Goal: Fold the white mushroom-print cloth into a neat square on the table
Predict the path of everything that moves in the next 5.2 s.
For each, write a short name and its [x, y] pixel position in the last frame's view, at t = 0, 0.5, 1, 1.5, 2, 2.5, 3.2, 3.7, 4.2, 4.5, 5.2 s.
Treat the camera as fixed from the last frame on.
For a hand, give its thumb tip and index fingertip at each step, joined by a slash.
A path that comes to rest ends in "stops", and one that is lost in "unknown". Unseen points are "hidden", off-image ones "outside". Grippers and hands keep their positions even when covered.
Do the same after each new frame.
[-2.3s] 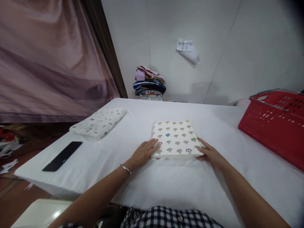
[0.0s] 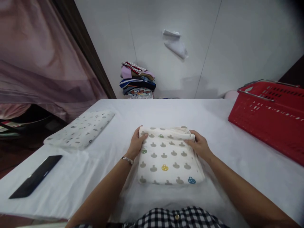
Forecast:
left hand: [148, 134]/[142, 126] [153, 133]/[148, 125] [152, 133]/[150, 133] [160, 139]/[159, 130] [163, 145]/[159, 133] [164, 144]/[161, 133] [152, 155]/[152, 147] [147, 179]/[148, 162] [143, 179]/[147, 161] [145, 182]/[147, 162] unknown
right hand: [186, 141]/[185, 133] [184, 137]/[182, 133] [180, 133]/[182, 127] [173, 139]/[171, 127] [170, 142]/[169, 133] [164, 153]/[165, 142] [180, 161]/[178, 151] [192, 176]/[183, 163] [194, 173]/[182, 163] [186, 177]/[179, 162] [193, 139]/[190, 137]

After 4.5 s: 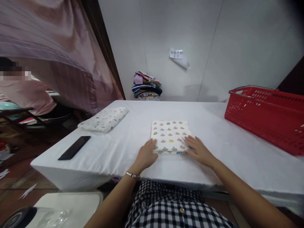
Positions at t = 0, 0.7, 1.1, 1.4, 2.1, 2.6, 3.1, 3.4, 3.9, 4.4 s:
right hand: [187, 150]/[182, 140] [193, 127]/[191, 127] [186, 129]/[188, 130] [188, 128]/[189, 129] [188, 128]/[189, 129] [189, 129]/[190, 129] [188, 129]/[190, 130] [188, 128]/[188, 129] [187, 127]/[187, 129] [182, 124]/[184, 121]

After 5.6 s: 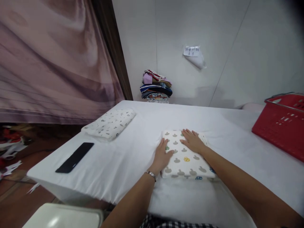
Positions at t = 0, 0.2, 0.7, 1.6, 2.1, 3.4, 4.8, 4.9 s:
left hand: [172, 151]/[168, 140] [172, 151]/[168, 140] [171, 151]/[167, 140] [180, 167]/[178, 153] [168, 175]/[170, 162] [167, 168]/[166, 162] stops
right hand: [181, 140]/[181, 132] [181, 140]/[181, 132] [183, 140]/[182, 130] [191, 165]/[189, 152] [218, 179]/[213, 163] [218, 167]/[222, 169] [217, 162]/[220, 163] [216, 160]/[219, 162]

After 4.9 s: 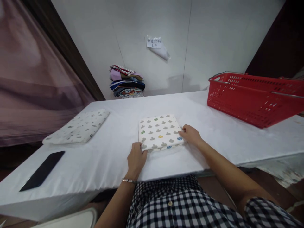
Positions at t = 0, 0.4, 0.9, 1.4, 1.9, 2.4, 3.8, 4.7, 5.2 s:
left hand: [144, 149]/[142, 145] [144, 149]/[142, 145] [144, 149]/[142, 145] [144, 149]/[142, 145] [144, 149]/[142, 146] [145, 149]/[142, 146] [144, 151]/[142, 146] [147, 147]/[148, 135] [158, 140]/[154, 133]
right hand: [180, 132]/[183, 132] [182, 131]/[184, 131] [180, 130]/[182, 131] [181, 130]/[182, 131] [181, 130]/[182, 130] [180, 127]/[181, 129] [177, 124]/[179, 126] [169, 138]/[168, 131] [165, 134]/[165, 127]

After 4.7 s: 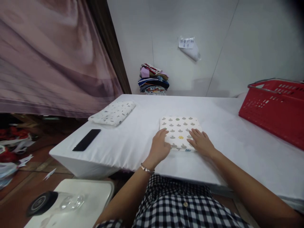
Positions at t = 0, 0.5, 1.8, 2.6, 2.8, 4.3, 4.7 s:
white mushroom-print cloth: [181, 132] [181, 132] [181, 135] [175, 125] [175, 124] [182, 130] [183, 131]
left hand: [167, 142]/[169, 132] [178, 139]/[174, 131] [165, 123]/[162, 124] [167, 108]/[165, 106] [160, 111]/[159, 110] [175, 124]/[173, 124] [176, 124]/[173, 125]
right hand: [189, 140]/[188, 132] [186, 134]/[186, 127] [200, 127]/[202, 127] [192, 132]/[199, 126] [199, 125]/[200, 120] [188, 125]/[188, 123] [188, 128]/[188, 125]

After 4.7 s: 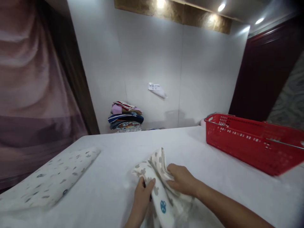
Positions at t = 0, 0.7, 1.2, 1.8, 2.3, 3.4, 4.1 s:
white mushroom-print cloth: [164, 189] [158, 177] stops
left hand: [155, 179]/[151, 180] [139, 182]/[135, 181] [142, 204]/[140, 195] [150, 201]/[152, 195] [152, 200]/[153, 199] [155, 204]/[154, 203] [155, 203]/[154, 201]
right hand: [169, 182]/[168, 177] [175, 172]/[175, 166] [181, 183]/[178, 178] [174, 191]/[172, 194] [174, 195]/[173, 195] [174, 196]/[173, 197] [173, 199]/[173, 197]

